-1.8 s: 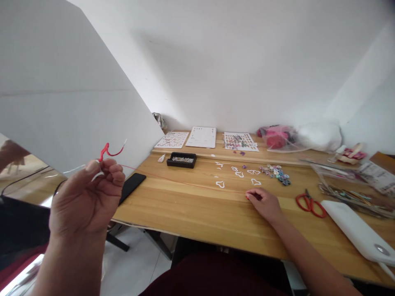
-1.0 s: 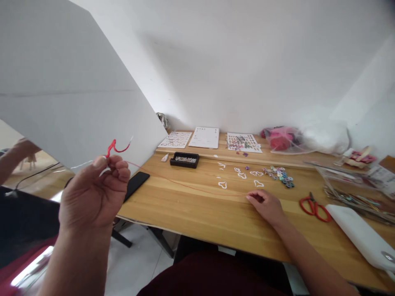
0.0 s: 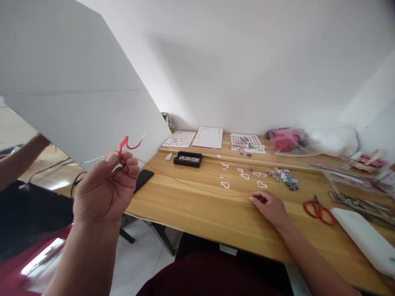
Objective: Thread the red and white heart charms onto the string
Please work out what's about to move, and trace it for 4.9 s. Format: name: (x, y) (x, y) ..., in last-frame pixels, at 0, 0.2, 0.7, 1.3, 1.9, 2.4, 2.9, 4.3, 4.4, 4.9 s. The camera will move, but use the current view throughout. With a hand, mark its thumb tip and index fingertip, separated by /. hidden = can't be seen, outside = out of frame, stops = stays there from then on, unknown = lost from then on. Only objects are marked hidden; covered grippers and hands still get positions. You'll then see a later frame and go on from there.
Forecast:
red and white heart charms on wire: (122, 150) (122, 148) (125, 147) (125, 151) (120, 153) (108, 150) (96, 148) (183, 164) (188, 165) (215, 170)
thin red string: (191, 186) (190, 185) (191, 184) (189, 187) (186, 185) (137, 164) hidden hidden (204, 207) (216, 205)
left hand: (118, 158)/(116, 159) (117, 157)/(115, 159) (123, 158)/(122, 156) (122, 161)/(123, 158) (117, 161)/(117, 160) (105, 159)/(100, 169) (95, 157)/(89, 167) unknown
right hand: (251, 197)/(251, 197) (252, 197)/(251, 197) (252, 197)/(251, 197) (253, 197)/(251, 198) (252, 197)/(251, 198) (252, 197)/(251, 197) (251, 197)/(252, 197) (262, 185)/(261, 184) (255, 178)/(254, 173) (215, 175)/(217, 154)

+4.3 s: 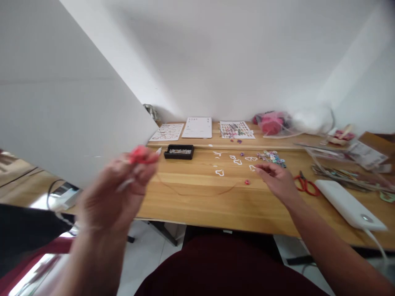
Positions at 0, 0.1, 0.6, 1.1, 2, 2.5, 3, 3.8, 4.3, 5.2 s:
red and white heart charms on wire: (172, 156) (178, 156) (209, 158) (212, 159) (218, 168) (221, 168) (225, 167) (229, 167) (231, 165) (234, 165)
thin red string: hidden (202, 198) (214, 194) (204, 183) (205, 183) (205, 184) (211, 185) (219, 195) (221, 194) (225, 191)
right hand: (255, 168)/(253, 166) (248, 162)/(247, 157) (209, 164)/(209, 141) (206, 162)/(207, 163) (211, 168)/(219, 174) (215, 168)/(223, 173) (219, 167)/(226, 172) (221, 166)/(231, 170) (222, 165)/(232, 170) (227, 165)/(238, 171)

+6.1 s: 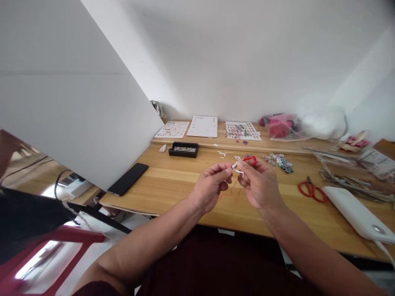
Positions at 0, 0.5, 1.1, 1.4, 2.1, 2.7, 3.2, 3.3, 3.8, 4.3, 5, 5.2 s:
red and white heart charms on wire: (244, 164) (239, 165) (249, 176) (250, 181) (248, 180) (246, 175) (247, 174) (247, 173) (249, 171) (248, 171) stops
thin red string: (233, 189) (232, 194) (232, 194) (233, 195) (234, 198) (235, 203) (235, 201) (235, 199) stops
left hand: (236, 170)/(234, 169) (233, 165)/(229, 170) (232, 178)/(236, 175) (230, 190)/(238, 189) (233, 183)/(236, 181) (234, 175)/(233, 176) (237, 175)/(236, 174) (238, 176)/(236, 174) (241, 176)/(238, 173) (242, 170)/(236, 174) (229, 163)/(234, 172) (229, 164)/(231, 166)
right hand: (237, 160)/(245, 169) (233, 167)/(239, 170) (238, 177)/(241, 167) (242, 183)/(243, 169) (238, 186)/(243, 176) (240, 173)/(245, 173) (241, 171)/(245, 174) stops

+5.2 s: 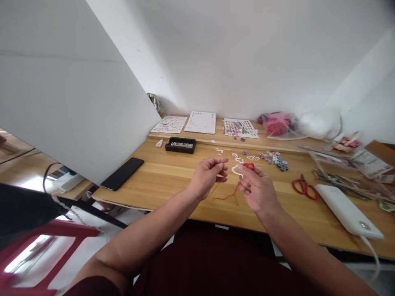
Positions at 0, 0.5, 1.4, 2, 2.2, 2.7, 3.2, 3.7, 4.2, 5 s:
red and white heart charms on wire: (243, 168) (239, 161) (238, 142) (242, 133) (240, 132) (236, 131) (237, 132) stops
thin red string: (233, 195) (232, 192) (225, 175) (229, 161) stops
left hand: (227, 161)/(229, 162) (236, 162)/(231, 163) (236, 139)/(231, 145) (238, 132)/(235, 136) (237, 131)/(234, 135) (233, 129)/(230, 134) (234, 129)/(232, 133) (233, 129)/(230, 135) (232, 132)/(229, 138) (227, 128)/(230, 136)
right hand: (237, 165)/(244, 172) (233, 159)/(240, 166) (233, 140)/(238, 144) (237, 131)/(244, 135) (235, 131)/(242, 135) (233, 130)/(238, 135) (233, 131)/(237, 136) (232, 133)/(236, 138) (231, 135)/(234, 138) (233, 132)/(237, 137)

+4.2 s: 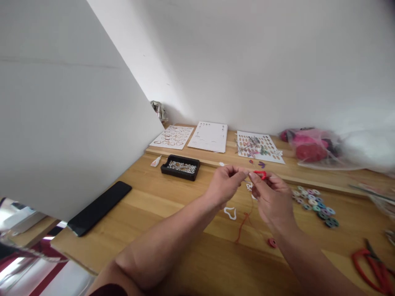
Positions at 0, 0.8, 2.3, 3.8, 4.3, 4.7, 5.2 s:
red and white heart charms on wire: (256, 175) (257, 175) (261, 173) (263, 174) stops
left hand: (251, 170)/(246, 177) (243, 163)/(247, 173) (242, 182)/(250, 172) (252, 180)/(251, 177) (254, 181)/(254, 181) (252, 178)/(253, 178) (252, 177)/(253, 178)
right hand: (250, 174)/(254, 177) (253, 171)/(260, 178) stops

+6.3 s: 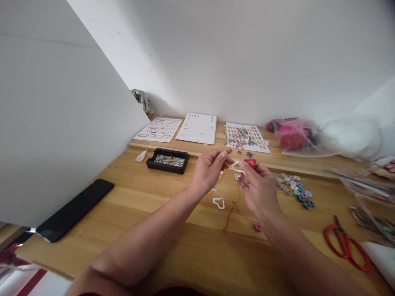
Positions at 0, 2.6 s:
thin red string: (233, 206) (242, 222)
left hand: (226, 151)/(233, 153) (388, 216)/(387, 212)
right hand: (239, 161)/(245, 166) (241, 166)/(240, 172)

